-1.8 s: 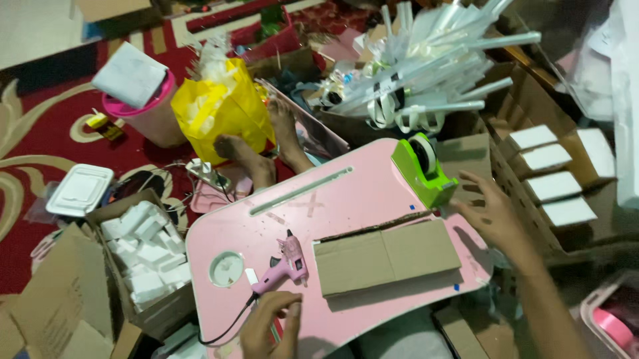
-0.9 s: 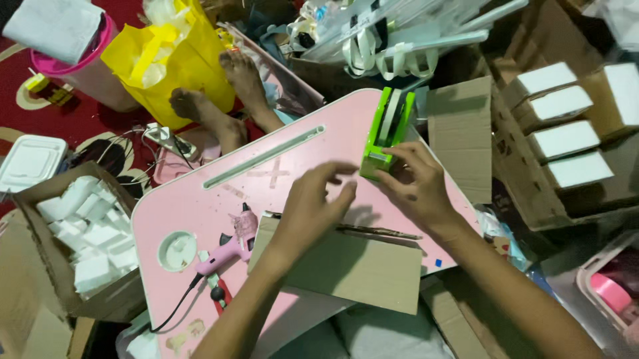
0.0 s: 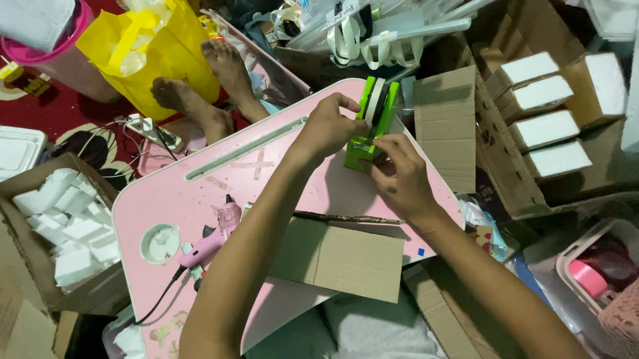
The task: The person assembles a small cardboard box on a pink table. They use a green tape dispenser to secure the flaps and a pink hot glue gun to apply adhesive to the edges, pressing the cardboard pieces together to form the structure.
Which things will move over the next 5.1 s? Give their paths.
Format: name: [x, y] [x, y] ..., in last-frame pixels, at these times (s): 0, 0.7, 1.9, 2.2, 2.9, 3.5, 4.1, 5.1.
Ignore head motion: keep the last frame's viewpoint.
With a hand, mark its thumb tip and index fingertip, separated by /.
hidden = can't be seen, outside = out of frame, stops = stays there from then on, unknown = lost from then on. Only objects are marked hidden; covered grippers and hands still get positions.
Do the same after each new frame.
small cardboard box: [324, 256] [324, 256] [383, 246] [386, 234] [401, 230] [403, 224] [416, 223] [415, 217]
left hand: [370, 127]/[358, 113] [345, 226]/[339, 207] [307, 279]/[302, 257] [313, 284]/[309, 270] [318, 279]/[309, 248] [318, 283]/[314, 244] [313, 284]/[313, 254] [305, 318]/[307, 291]
right hand: [368, 160]/[370, 143] [362, 162]/[368, 143] [365, 281]/[370, 204] [333, 259]/[347, 192] [353, 254]/[354, 184] [354, 248]/[361, 177] [367, 256]/[374, 171] [363, 241]/[372, 166]

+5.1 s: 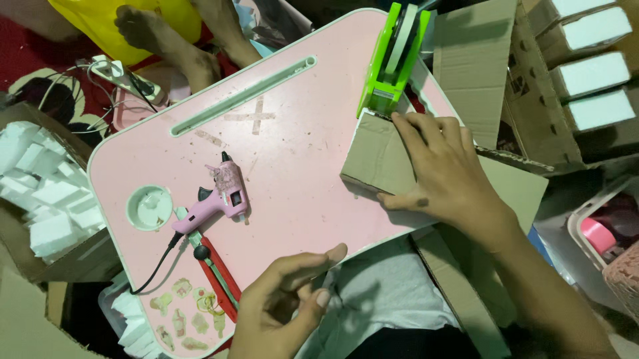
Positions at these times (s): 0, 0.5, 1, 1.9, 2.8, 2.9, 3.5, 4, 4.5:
small cardboard box: [441, 176] [427, 198] [429, 263] [411, 341] [405, 358] [415, 339] [412, 266] [425, 266] [442, 267]
left hand: [327, 292]/[326, 262] [314, 324]/[311, 295] [321, 339]/[288, 311] [298, 349]/[279, 331] [314, 334]/[282, 323] [320, 324]/[297, 299] [327, 237]/[330, 226] [340, 237]/[345, 223] [361, 249]/[356, 221]
right hand: [380, 203]/[395, 117] [377, 237]/[378, 142] [372, 282]/[357, 211] [363, 319]/[332, 276] [373, 339]/[335, 305] [381, 335]/[347, 264] [374, 309]/[354, 230] [381, 313]/[373, 228] [389, 318]/[388, 231]

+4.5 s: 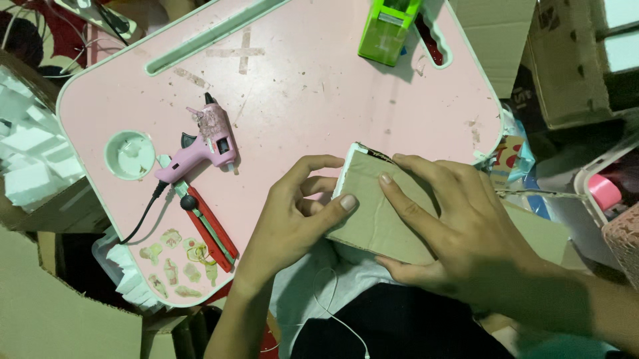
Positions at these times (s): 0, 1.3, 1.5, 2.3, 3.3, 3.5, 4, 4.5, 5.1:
small cardboard box: [439, 217] [481, 136] [501, 126] [467, 105] [477, 111] [475, 111] [476, 113] [472, 121] [377, 169]
left hand: [352, 198]/[348, 168] [354, 160]/[378, 86] [327, 97]/[333, 71] [362, 135]/[366, 43] [344, 127]/[361, 33] [372, 47]/[382, 48] [370, 20]/[390, 53] [385, 36]/[355, 51] [264, 210]/[253, 170]
right hand: [379, 270]/[382, 178] [406, 176]/[409, 92] [408, 158]/[423, 77] [412, 161]/[412, 59] [408, 173]/[424, 66] [402, 164]/[426, 59] [388, 145]/[415, 71] [390, 154]/[419, 74] [326, 203]/[307, 207]

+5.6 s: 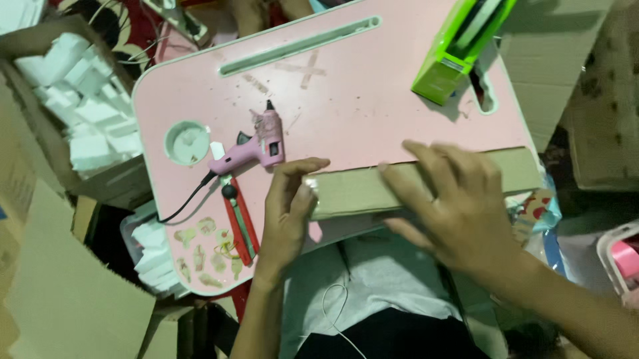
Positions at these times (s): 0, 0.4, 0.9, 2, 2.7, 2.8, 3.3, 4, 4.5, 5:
small cardboard box: [423, 183] [449, 150] [461, 124] [436, 106] [442, 101] [442, 100] [435, 97] [431, 98] [435, 96] [444, 91]
left hand: [309, 185]/[317, 167] [404, 108]/[350, 139] [452, 31]/[421, 59] [425, 131]/[425, 141] [429, 138]/[399, 137] [426, 138]/[397, 138] [415, 137]/[384, 140] [399, 148]/[371, 138] [401, 138]/[362, 141] [330, 71]/[328, 29]
right hand: [384, 223]/[387, 163] [445, 126]/[463, 115] [409, 159]/[469, 93] [404, 164]/[466, 81] [407, 158]/[466, 77] [407, 158]/[469, 74] [407, 157]/[465, 70] [403, 155]/[464, 71] [408, 149]/[467, 73] [409, 149]/[472, 71]

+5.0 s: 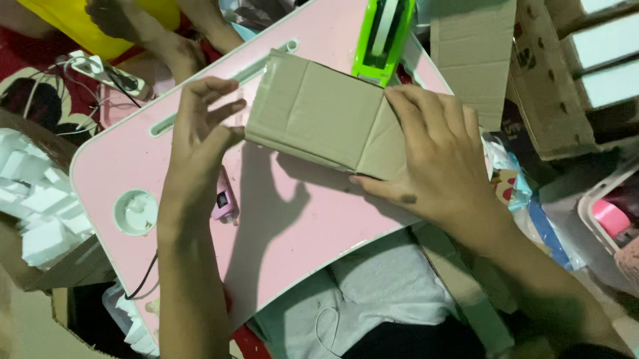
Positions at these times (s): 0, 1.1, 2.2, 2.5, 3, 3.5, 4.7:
small cardboard box: [364, 120] [365, 117] [373, 140] [367, 136] [363, 138] [366, 138] [371, 120]
left hand: [240, 131]/[227, 88] [312, 126]/[291, 71] [318, 150]/[326, 112] [324, 194]/[318, 161] [321, 184]/[319, 74] [324, 181]/[319, 81] [320, 144]/[289, 74]
right hand: [350, 180]/[389, 91] [399, 153]/[416, 87] [390, 189]/[411, 126] [387, 191]/[389, 169] [376, 201]/[405, 94] [381, 191]/[409, 94] [387, 155]/[399, 125]

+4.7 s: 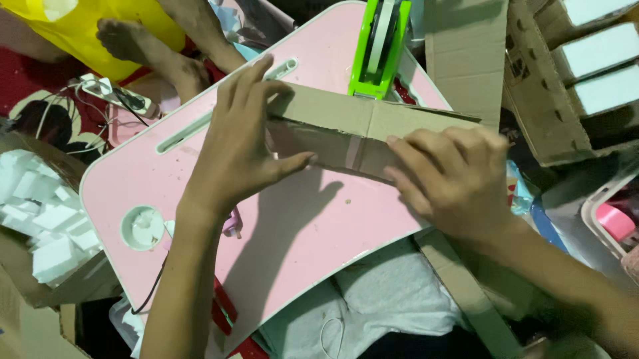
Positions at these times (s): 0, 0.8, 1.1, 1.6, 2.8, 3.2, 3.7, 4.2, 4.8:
small cardboard box: [367, 135] [363, 164] [361, 161] [307, 221] [279, 246] [281, 243] [272, 251] [277, 246] [286, 259]
left hand: [319, 158]/[288, 93] [342, 196]/[372, 113] [334, 188]/[363, 115] [246, 239]/[267, 225] [277, 287]/[264, 273] [272, 288]/[264, 273] [263, 287]/[263, 272] [261, 290]/[263, 273] [191, 355]/[161, 312]
right hand: [383, 168]/[394, 139] [379, 189]/[375, 129] [375, 178]/[368, 122] [335, 230]/[317, 216] [309, 268]/[298, 266] [327, 276]/[308, 257] [292, 269]/[283, 271] [288, 266]/[264, 241] [301, 228]/[277, 191]

